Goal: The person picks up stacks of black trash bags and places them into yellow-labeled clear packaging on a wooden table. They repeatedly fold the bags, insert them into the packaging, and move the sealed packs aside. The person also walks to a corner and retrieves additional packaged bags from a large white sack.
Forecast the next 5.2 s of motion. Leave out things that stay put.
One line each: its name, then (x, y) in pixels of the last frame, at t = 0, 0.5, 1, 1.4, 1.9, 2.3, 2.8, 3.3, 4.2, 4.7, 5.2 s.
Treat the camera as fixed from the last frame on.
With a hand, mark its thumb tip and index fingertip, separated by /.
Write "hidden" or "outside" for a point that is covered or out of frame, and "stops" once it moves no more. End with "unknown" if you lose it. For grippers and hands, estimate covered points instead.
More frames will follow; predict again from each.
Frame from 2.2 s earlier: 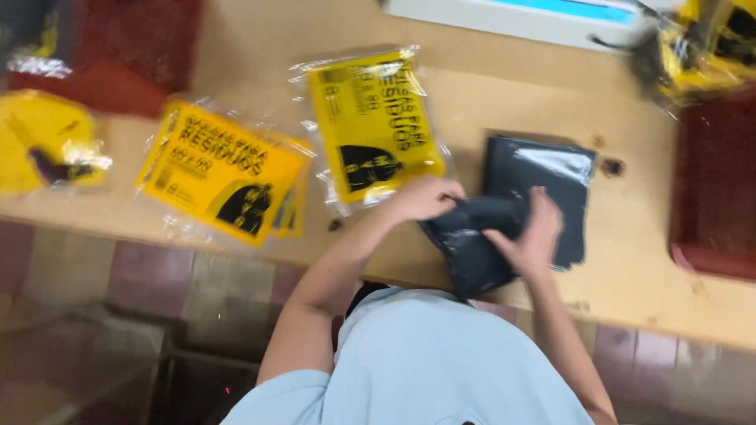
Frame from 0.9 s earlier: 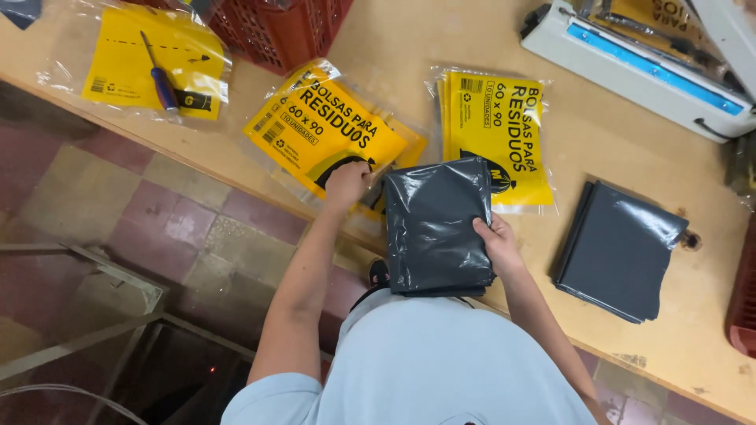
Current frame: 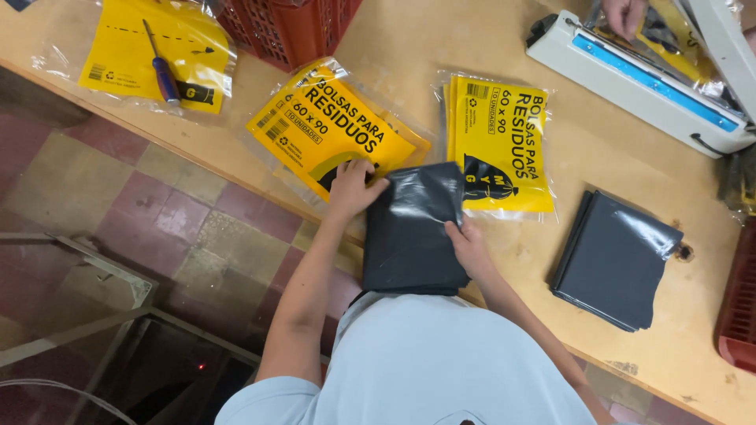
folded black trash bags: (413, 230) (385, 231) (379, 234) (364, 223) hidden hidden hidden hidden hidden hidden hidden
folded black trash bags: (617, 260) (617, 260) (617, 260) (617, 260) (617, 260) (617, 260) (617, 260) (617, 260) (617, 260) (618, 268) (592, 275)
yellow-labeled clear package: (328, 132) (323, 140) (341, 168) (359, 191) (357, 186) (363, 155) (508, 83) (499, 140) (487, 149) stops
yellow-labeled clear package: hidden hidden (399, 135) (399, 135) (399, 135) (376, 216) (349, 163) (349, 153) stops
left hand: (383, 181)/(373, 173) (353, 201)/(348, 189) (337, 259)/(331, 252) (321, 258)/(323, 253) (379, 208)/(374, 207) (388, 207)/(365, 171) (366, 135)/(342, 111) (511, 139)/(515, 122) (554, 157)/(552, 133) (593, 231)/(582, 208) (567, 242)/(562, 233)
right hand: (443, 218)/(443, 225) (408, 173)/(418, 169) (417, 199)/(421, 210) (431, 225)/(431, 233) (383, 194)/(379, 165) (420, 159)/(410, 148) (568, 115)/(553, 102) (457, 205)/(459, 204) (542, 261)/(569, 244) (574, 275)/(574, 265) (614, 272)/(609, 274)

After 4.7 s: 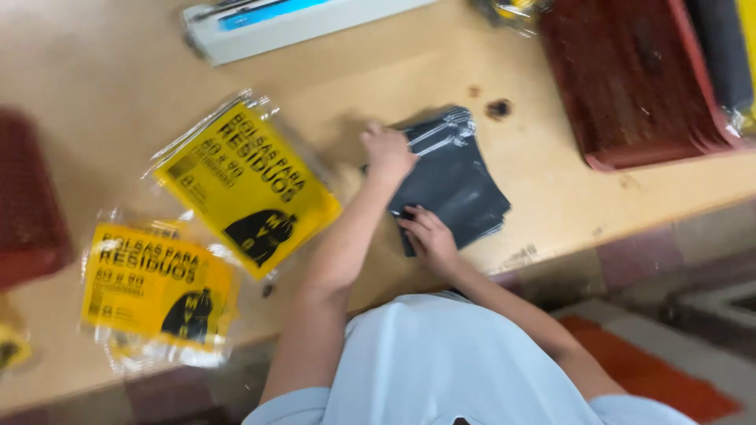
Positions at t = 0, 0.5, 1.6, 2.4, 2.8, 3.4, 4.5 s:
folded black trash bags: (446, 183) (391, 242) (267, 308) (244, 305) (228, 325) (213, 342) (188, 369)
yellow-labeled clear package: (159, 287) (159, 287) (125, 280) (120, 288) (108, 293) (100, 300) (150, 358)
left hand: (417, 155)/(395, 141) (320, 255)/(316, 247) (196, 285)/(192, 290) (180, 285)/(189, 292) (173, 291)/(167, 295) (171, 295)/(172, 295) (228, 388)/(206, 373)
right hand: (407, 229)/(399, 221) (424, 208)/(425, 211) (271, 289)/(282, 284) (254, 288)/(259, 279) (237, 303)/(247, 298) (207, 322)/(213, 300) (202, 354)/(209, 357)

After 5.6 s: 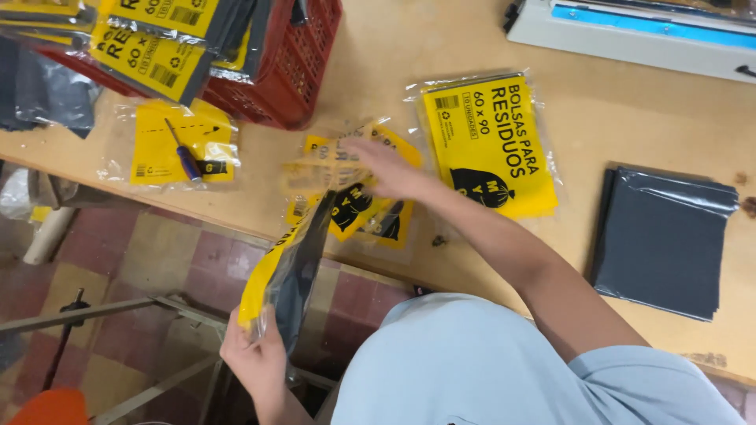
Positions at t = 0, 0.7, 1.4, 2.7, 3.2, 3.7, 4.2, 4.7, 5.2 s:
folded black trash bags: (298, 272) (404, 228) hidden hidden hidden hidden hidden hidden hidden
folded black trash bags: (664, 242) (664, 242) (664, 242) (664, 242) (664, 242) (644, 242) (566, 259) (505, 259) (431, 257)
yellow-labeled clear package: (278, 266) (422, 213) (486, 140) (495, 144) (540, 149) (535, 156) stops
stack of filled yellow packages: hidden hidden hidden (485, 151) (528, 156) (551, 159) hidden hidden hidden
left hand: (268, 304)/(258, 304) (346, 221)/(335, 201) (519, 205)/(481, 194) (458, 185)/(432, 176) (509, 185)/(483, 187) (513, 194)/(509, 197) (542, 231)/(546, 215) (387, 209)/(382, 201) (335, 191)/(334, 184)
right hand: (362, 185)/(340, 142) (514, 177)/(512, 185) (526, 190)/(538, 171) (518, 176)/(540, 157) (570, 257)/(612, 225) (648, 260)/(657, 235) (574, 268)/(608, 247) (539, 253)/(542, 273) (455, 245)/(454, 259)

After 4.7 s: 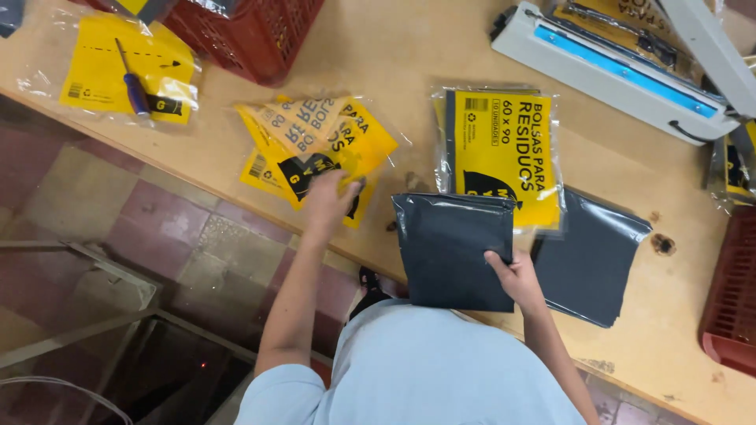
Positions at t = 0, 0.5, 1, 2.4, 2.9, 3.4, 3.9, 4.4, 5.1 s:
folded black trash bags: (456, 251) (389, 238) (396, 239) (359, 235) (353, 228) (350, 247) (321, 199) hidden hidden
yellow-labeled clear package: (321, 148) (318, 141) (312, 131) (308, 128) (311, 136) (329, 185) (328, 187) (405, 237) (519, 161)
left hand: (353, 185)/(349, 176) (302, 157)/(303, 150) (330, 186)/(328, 173) (338, 174)/(333, 169) (321, 193)/(324, 181) (304, 266)/(302, 249) (353, 265)/(330, 229) (370, 278)/(371, 260) (521, 129)/(513, 111)
right hand: (487, 250)/(487, 268) (414, 229)/(411, 242) (424, 228)/(418, 226) (375, 217)/(373, 204) (374, 172)/(382, 168) (397, 216)/(401, 227) (361, 228)/(357, 237) (425, 223)/(381, 217) (556, 165)/(512, 139)

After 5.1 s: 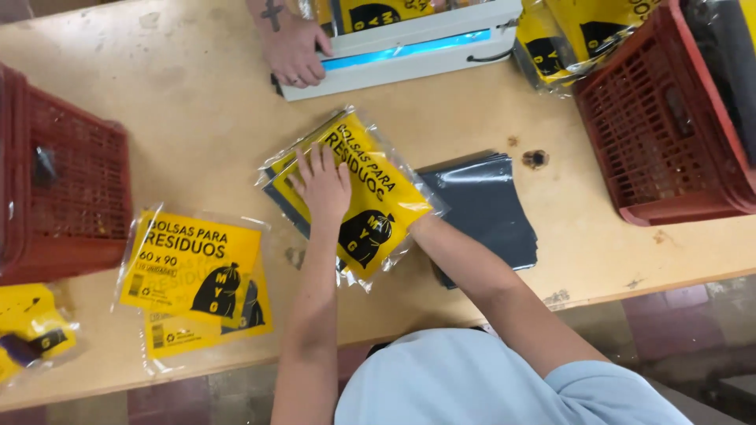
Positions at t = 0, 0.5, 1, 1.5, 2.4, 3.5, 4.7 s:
folded black trash bags: (482, 215) (482, 215) (482, 215) (482, 215) (502, 263) (315, 315) (268, 329)
left hand: (341, 164)/(329, 150) (359, 166)/(329, 139) (363, 175)/(333, 145) (436, 215)/(422, 192) (498, 230)/(496, 217) (251, 275)/(253, 278) (217, 344)/(206, 349)
right hand: (386, 175)/(340, 177) (404, 193)/(410, 174) (482, 243)/(513, 211) (444, 275)/(450, 249) (522, 282)/(554, 257) (345, 285)/(342, 288) (270, 253)/(276, 254)

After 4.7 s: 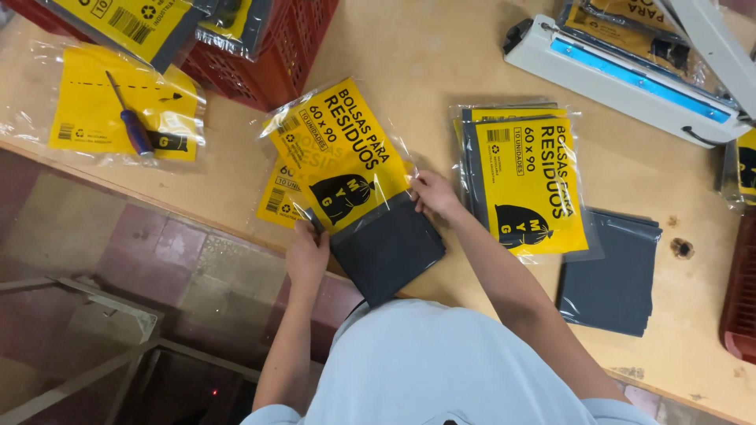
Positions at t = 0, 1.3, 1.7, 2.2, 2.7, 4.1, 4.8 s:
folded black trash bags: (385, 246) (533, 176) hidden hidden hidden hidden hidden
folded black trash bags: (610, 272) (610, 272) (610, 272) (610, 272) (604, 267) (524, 242) (442, 251)
yellow-labeled clear package: (340, 159) (563, 161) (534, 184) (521, 174) (522, 167) stops
yellow-labeled clear package: (283, 198) (283, 198) (283, 198) (283, 198) (283, 198) (335, 183) (332, 178)
left hand: (329, 231)/(314, 230) (398, 177)/(397, 203) (485, 227)/(468, 233) (546, 171)/(533, 136) (575, 292)/(563, 265) (407, 223)/(390, 213) (379, 208)/(371, 200)
right hand: (413, 179)/(412, 183) (669, 131)/(659, 152) (576, 213)/(574, 213) (602, 264)/(625, 254) (604, 284)/(622, 283) (553, 247)/(556, 236) (467, 250)/(473, 234)

